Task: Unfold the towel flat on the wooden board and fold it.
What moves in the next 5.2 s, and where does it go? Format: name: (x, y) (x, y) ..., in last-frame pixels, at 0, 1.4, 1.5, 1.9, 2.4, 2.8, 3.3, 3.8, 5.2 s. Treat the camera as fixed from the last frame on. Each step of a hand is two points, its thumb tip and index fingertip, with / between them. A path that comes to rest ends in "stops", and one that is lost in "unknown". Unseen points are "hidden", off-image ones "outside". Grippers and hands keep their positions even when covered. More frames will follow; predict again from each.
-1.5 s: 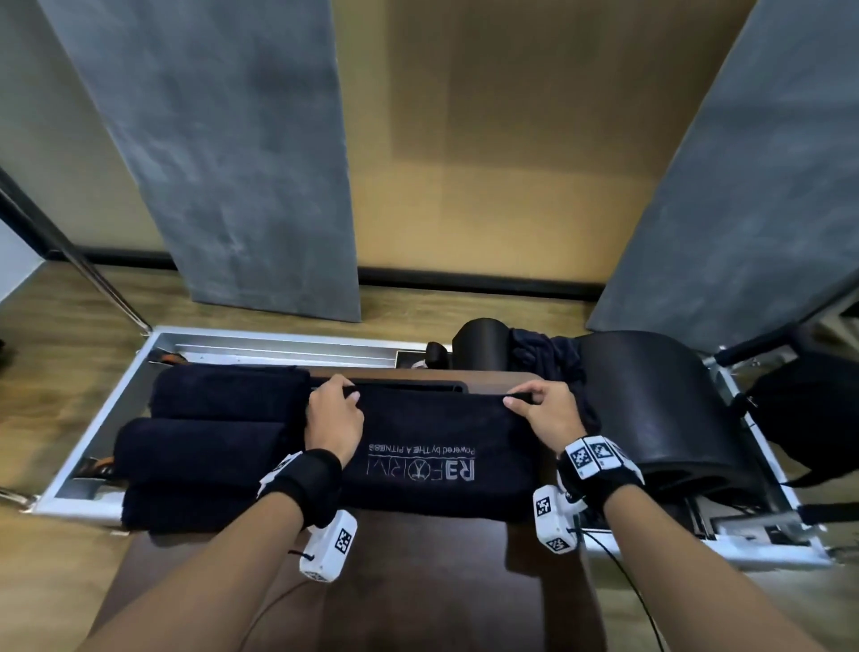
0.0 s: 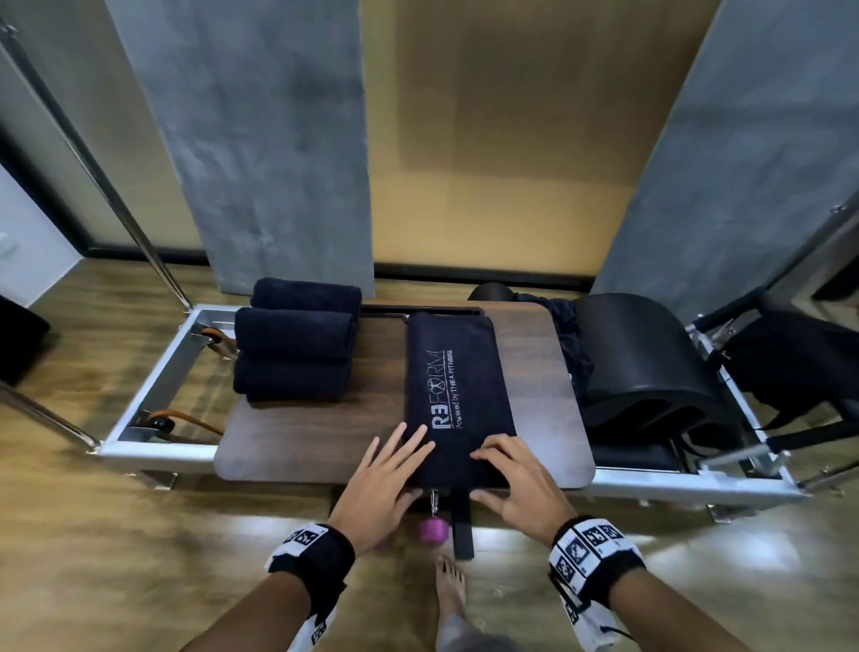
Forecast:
dark navy towel with white logo: (456, 397) (455, 388) (456, 389) (455, 388) (452, 385) (452, 383) (455, 380) (453, 378) (454, 357)
left hand: (424, 489)/(433, 444) (418, 428)/(419, 437) (418, 424)/(416, 435) (422, 420)/(412, 426) (440, 437)/(438, 422) (425, 404)/(429, 412) (433, 398)/(429, 388) (438, 393)/(433, 365) (430, 310)/(408, 328)
right hand: (473, 496)/(471, 458) (480, 448)/(487, 442) (473, 458)/(485, 445) (479, 429)/(482, 429) (473, 413)/(483, 418) (472, 421)/(468, 404) (455, 414)/(467, 393) (473, 376)/(467, 371) (489, 314)/(492, 326)

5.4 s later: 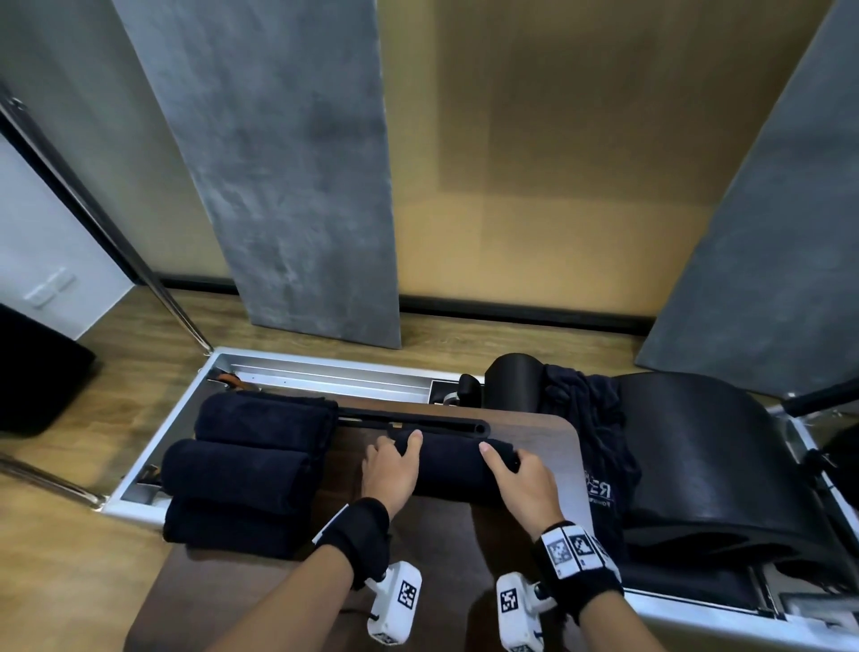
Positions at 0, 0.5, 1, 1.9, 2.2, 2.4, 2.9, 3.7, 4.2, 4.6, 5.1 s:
dark navy towel with white logo: (452, 465) (471, 425) (303, 399) (293, 422) (267, 412) stops
dark navy towel with white logo: (596, 433) (596, 433) (596, 433) (596, 433) (596, 433) (596, 433) (596, 433) (583, 433) (579, 431) (612, 416) (723, 473)
left hand: (414, 430)/(391, 439) (404, 389)/(394, 379) (189, 364)/(187, 353) (155, 412)/(163, 398) (225, 461)/(233, 457) (433, 553)/(435, 551) (731, 642)/(714, 637) (625, 489)/(612, 478) (624, 473)/(608, 463) (688, 425)/(678, 417) (830, 376)/(809, 409)
right hand: (484, 445)/(493, 459) (491, 419)/(500, 403) (281, 400)/(299, 388) (281, 441)/(322, 416) (359, 484)/(379, 461) (467, 555)/(462, 535) outside/(725, 649) (639, 492)/(629, 490) (633, 455)/(631, 444) (702, 372)/(697, 372) outside

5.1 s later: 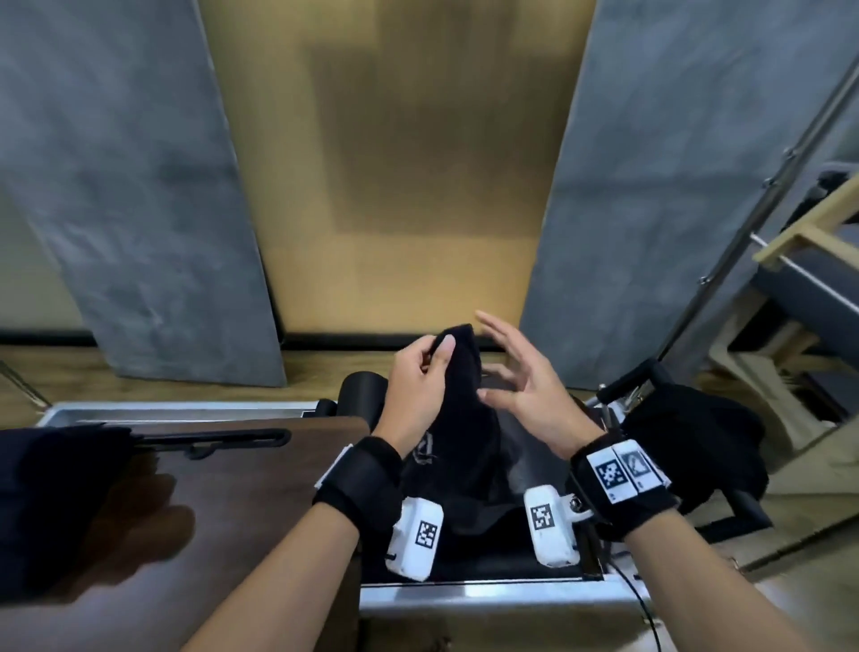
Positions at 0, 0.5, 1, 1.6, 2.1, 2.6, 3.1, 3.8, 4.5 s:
dark navy towel with white logo: (456, 437) (432, 564) outside outside outside outside outside (238, 546) (208, 580)
left hand: (449, 338)/(449, 366) (434, 521)/(416, 499) (216, 552)/(264, 602) outside outside outside outside (142, 427)/(150, 437) (148, 515)/(148, 509)
right hand: (476, 397)/(477, 320) (477, 458)/(476, 442) outside outside outside outside (290, 513)/(293, 533) (345, 418)/(346, 432) (305, 510)/(304, 496)

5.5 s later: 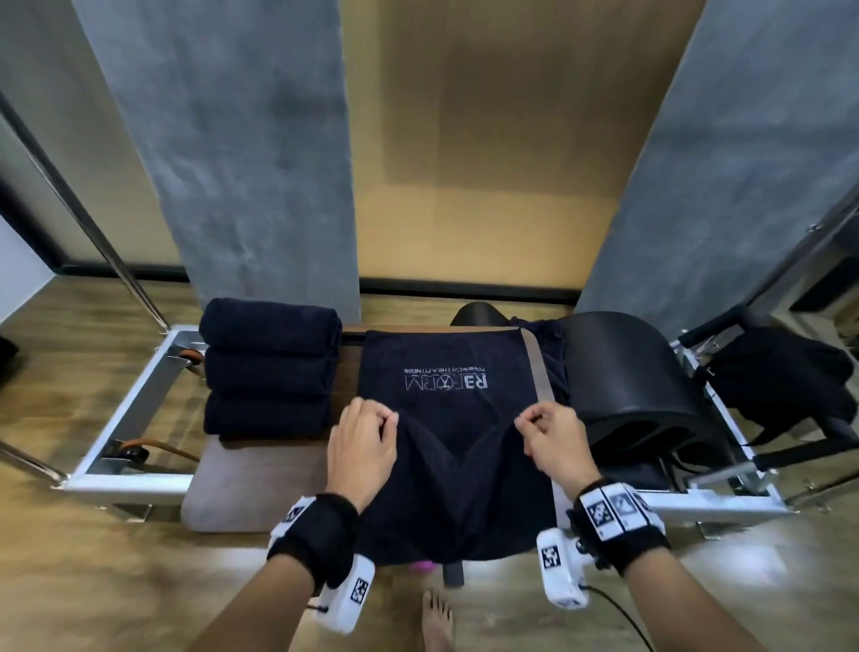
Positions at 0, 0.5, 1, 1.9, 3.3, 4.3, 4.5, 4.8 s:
dark navy towel with white logo: (450, 444) (454, 438) (448, 442) (450, 430) (454, 388) (469, 331) (483, 343) (486, 385)
left hand: (394, 410)/(392, 419) (408, 386)/(402, 381) (370, 411)/(364, 413) (369, 502)/(374, 503) (376, 338)/(373, 340) (346, 262)/(339, 265) (321, 249)/(315, 251) (311, 243)/(309, 254)
right hand: (517, 416)/(520, 422) (500, 383)/(503, 373) (525, 416)/(534, 413) (521, 538)/(522, 506) (509, 337)/(511, 328) (632, 269)/(632, 272) (669, 249)/(666, 256) (690, 254)/(682, 269)

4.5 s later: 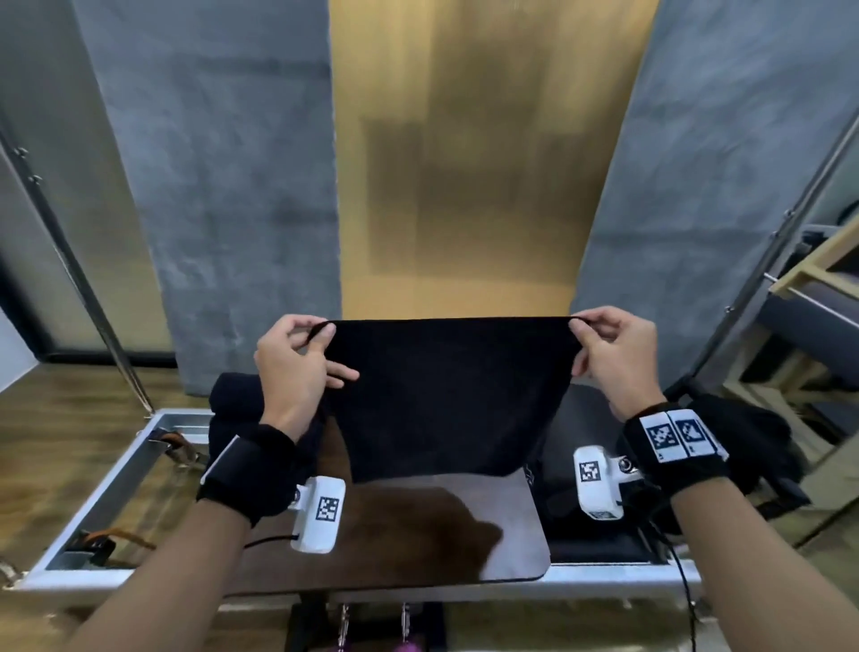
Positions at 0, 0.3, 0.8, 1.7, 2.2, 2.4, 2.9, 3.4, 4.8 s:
dark navy towel with white logo: (447, 397) (449, 429) (425, 384) (423, 499) (419, 505) (418, 505) (418, 504) (422, 505) (417, 497)
left hand: (325, 328)/(321, 329) (320, 324)/(318, 331) (324, 341)/(328, 344) (378, 485)/(366, 501) (424, 489)/(395, 432) (423, 489)/(395, 433) (424, 487)/(396, 433) (425, 487)/(397, 433) (341, 577)/(352, 560)
right hand: (573, 325)/(571, 330) (584, 327)/(581, 338) (545, 339)/(542, 344) (514, 478)/(511, 486) (473, 435)/(478, 442) (492, 415)/(494, 428) (480, 426)/(489, 434) (486, 426)/(492, 430) (479, 614)/(471, 557)

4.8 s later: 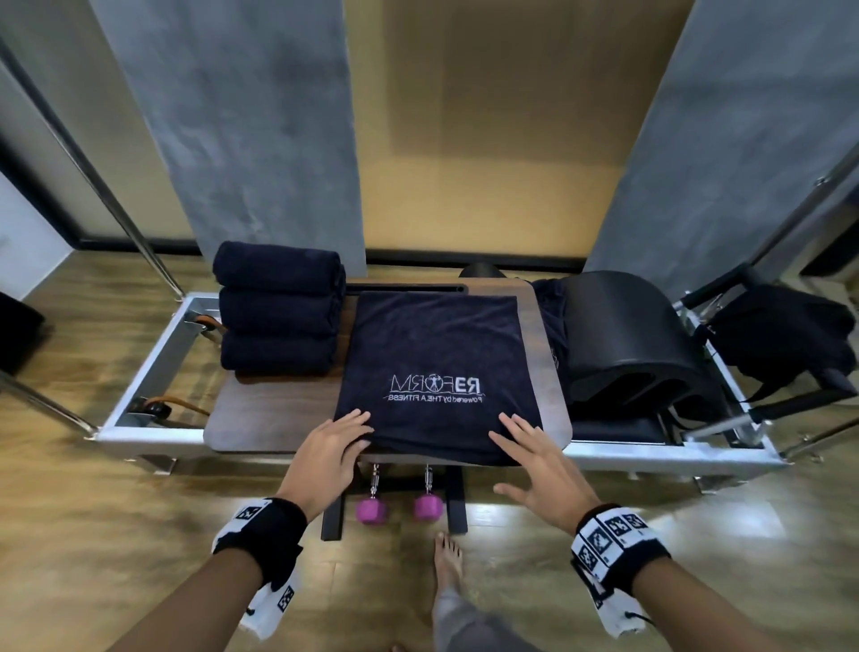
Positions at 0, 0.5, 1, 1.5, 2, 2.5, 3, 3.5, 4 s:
dark navy towel with white logo: (438, 374) (437, 343) (446, 325) (445, 327) (448, 352) (441, 358) (441, 372) stops
left hand: (362, 442)/(372, 428) (369, 362)/(370, 365) (371, 272)/(373, 294) (423, 298)/(419, 301) (417, 358)/(432, 343) (441, 437)/(427, 390) (397, 459)/(403, 437) (396, 416)/(392, 428) (408, 409)/(377, 431)
right hand: (497, 479)/(491, 430) (521, 385)/(514, 378) (508, 285)/(507, 283) (494, 303)/(488, 301) (492, 375)/(483, 376) (460, 445)/(465, 395) (474, 462)/(466, 431) (472, 437)/(466, 425) (481, 425)/(469, 424)

